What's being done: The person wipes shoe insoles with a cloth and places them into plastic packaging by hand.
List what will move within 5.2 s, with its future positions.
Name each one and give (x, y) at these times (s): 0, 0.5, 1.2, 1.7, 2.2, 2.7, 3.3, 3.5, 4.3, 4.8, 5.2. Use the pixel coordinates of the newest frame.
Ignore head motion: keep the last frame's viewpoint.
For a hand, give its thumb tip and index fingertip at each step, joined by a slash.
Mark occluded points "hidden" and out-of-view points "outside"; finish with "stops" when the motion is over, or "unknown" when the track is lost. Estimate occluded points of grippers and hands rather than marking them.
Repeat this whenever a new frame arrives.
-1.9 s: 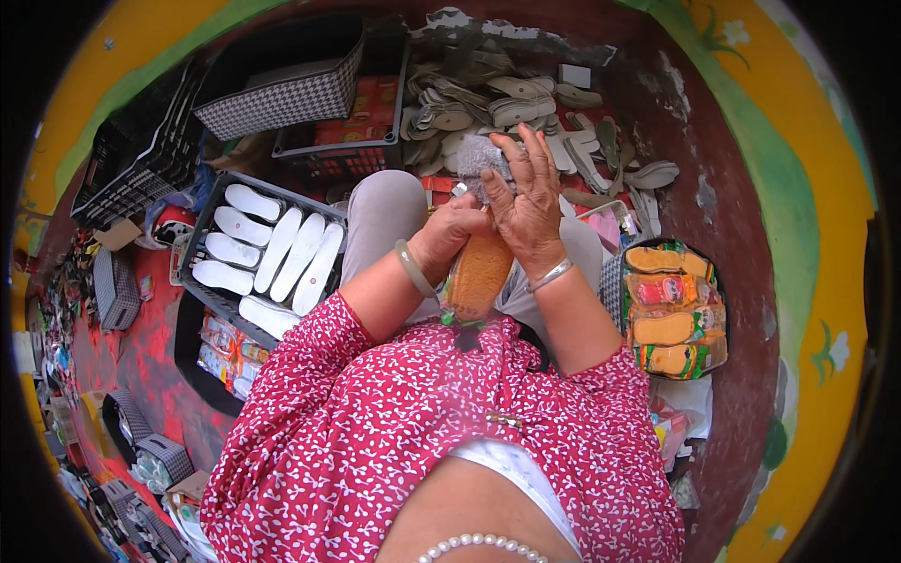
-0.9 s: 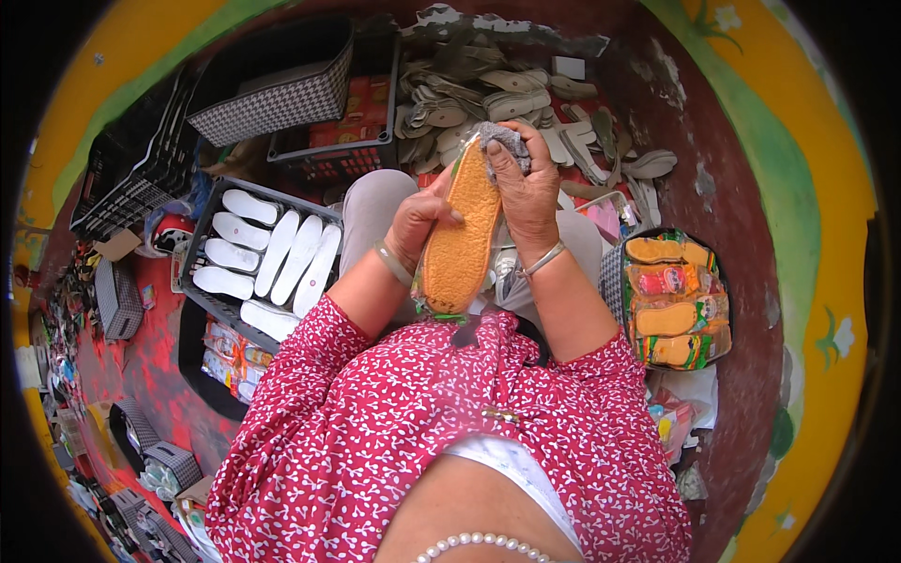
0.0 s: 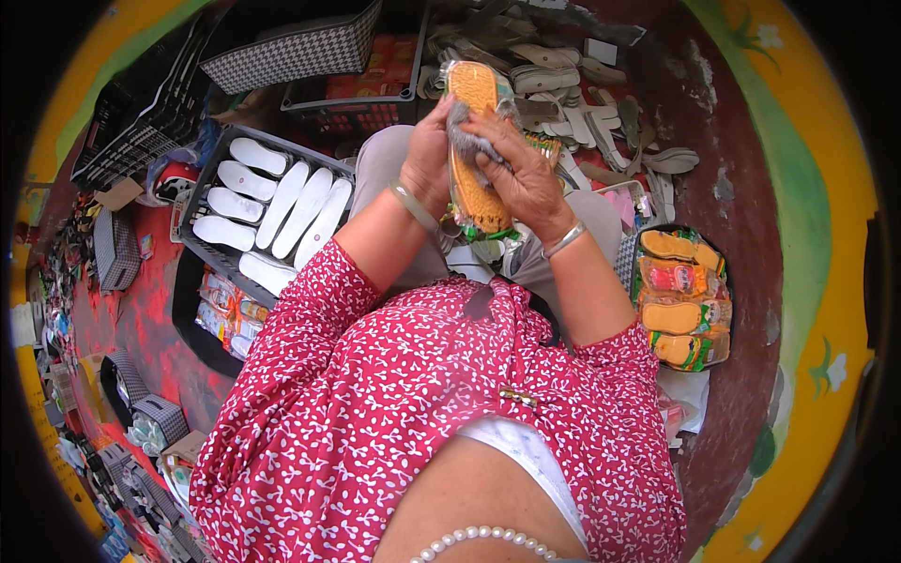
orange insoles in plastic package: (479, 149) (437, 114) (418, 92) (483, 105) (512, 216) (490, 237) (423, 197) (469, 185) (476, 219) (489, 233) (489, 233)
gray wiping cloth: (472, 141) (466, 217) (526, 200) (573, 183) (587, 190) (581, 205) (697, 207) (616, 206) (549, 202) (561, 225) (581, 232)
left hand: (448, 95)/(484, 91) (387, 74)/(427, 60) (365, 62)/(383, 29) (393, 81)/(367, 48) (534, 235)/(542, 194) (515, 255)/(523, 228) (452, 192)/(459, 183) (474, 165)/(487, 157) (498, 216)/(508, 186) (524, 227)/(530, 201) (520, 232)/(534, 207)
right hand: (478, 158)/(467, 127) (482, 228)/(462, 211) (560, 180)/(537, 143) (567, 170)/(580, 148) (574, 202)/(582, 175) (562, 214)/(566, 196) (712, 193)/(703, 176) (643, 190)/(623, 177) (558, 204)/(566, 148) (554, 204)/(559, 179) (578, 209)/(583, 189)

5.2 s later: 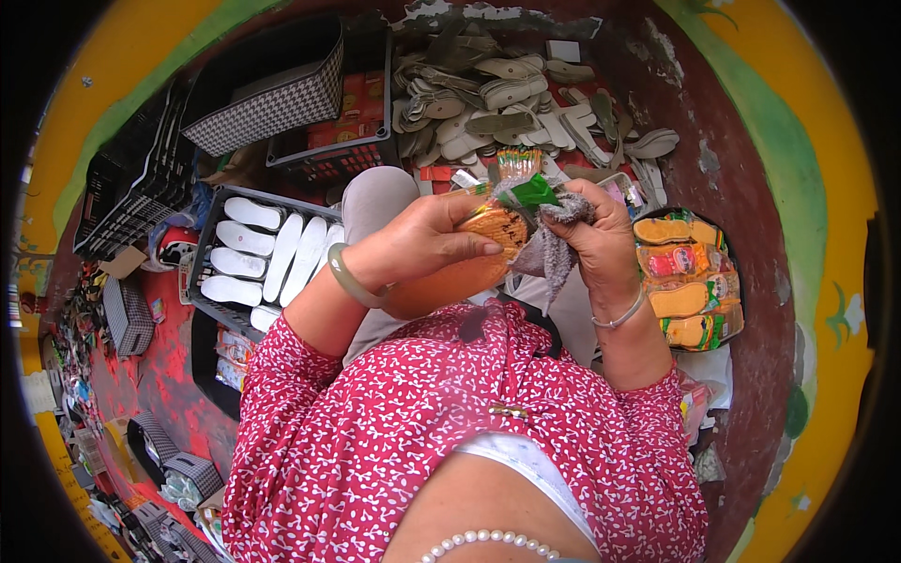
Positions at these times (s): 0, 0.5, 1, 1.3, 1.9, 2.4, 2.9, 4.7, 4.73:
orange insoles in plastic package: (462, 256) (405, 221) (448, 232) (466, 248) (437, 223) (471, 231) (478, 235) (457, 227) (457, 227)
gray wiping cloth: (553, 236) (599, 192) (511, 218) (547, 222) (609, 175) (522, 201) (543, 207) (469, 166) (469, 165)
left hand: (492, 249)/(503, 221) (407, 172)/(420, 154) (480, 203)/(478, 181) (494, 227)/(497, 203) (440, 173)/(450, 164) (489, 189)/(494, 170) (503, 196)/(506, 178) (454, 180)/(495, 147) (456, 183)/(497, 149)
right hand: (546, 214)/(547, 192) (636, 183)/(612, 168) (508, 216)/(510, 172) (545, 193)/(554, 179) (653, 167)/(617, 147) (509, 188)/(510, 171) (533, 187)/(538, 175) (467, 192)/(472, 140) (467, 189)/(472, 138)

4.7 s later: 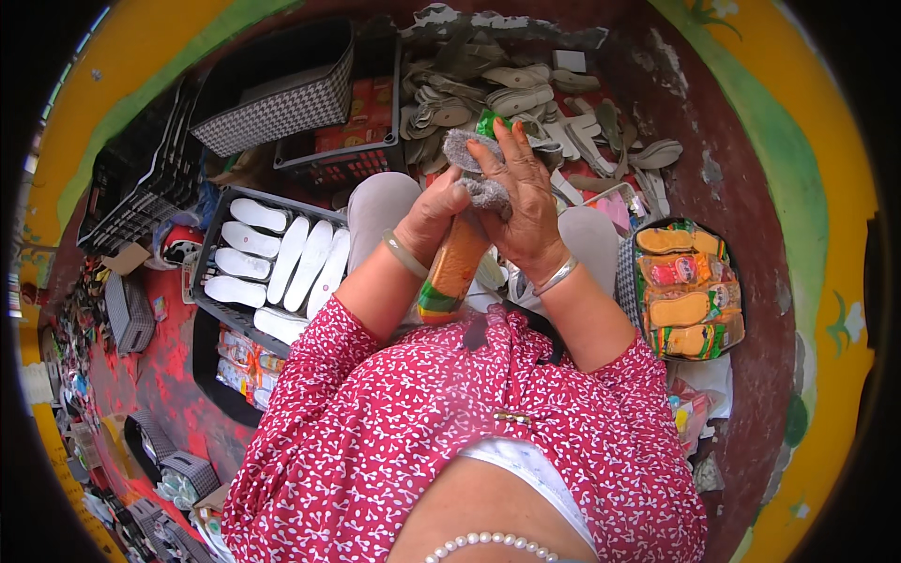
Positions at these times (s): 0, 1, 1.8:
orange insoles in plastic package: (463, 232) (451, 224) (433, 240)
gray wiping cloth: (476, 172) (521, 154) (474, 156)
left hand: (463, 189)/(504, 156) (446, 207)/(474, 159) (398, 201)/(457, 200)
right hand: (473, 195)/(479, 145) (510, 167)/(517, 123) (477, 153)/(477, 128)

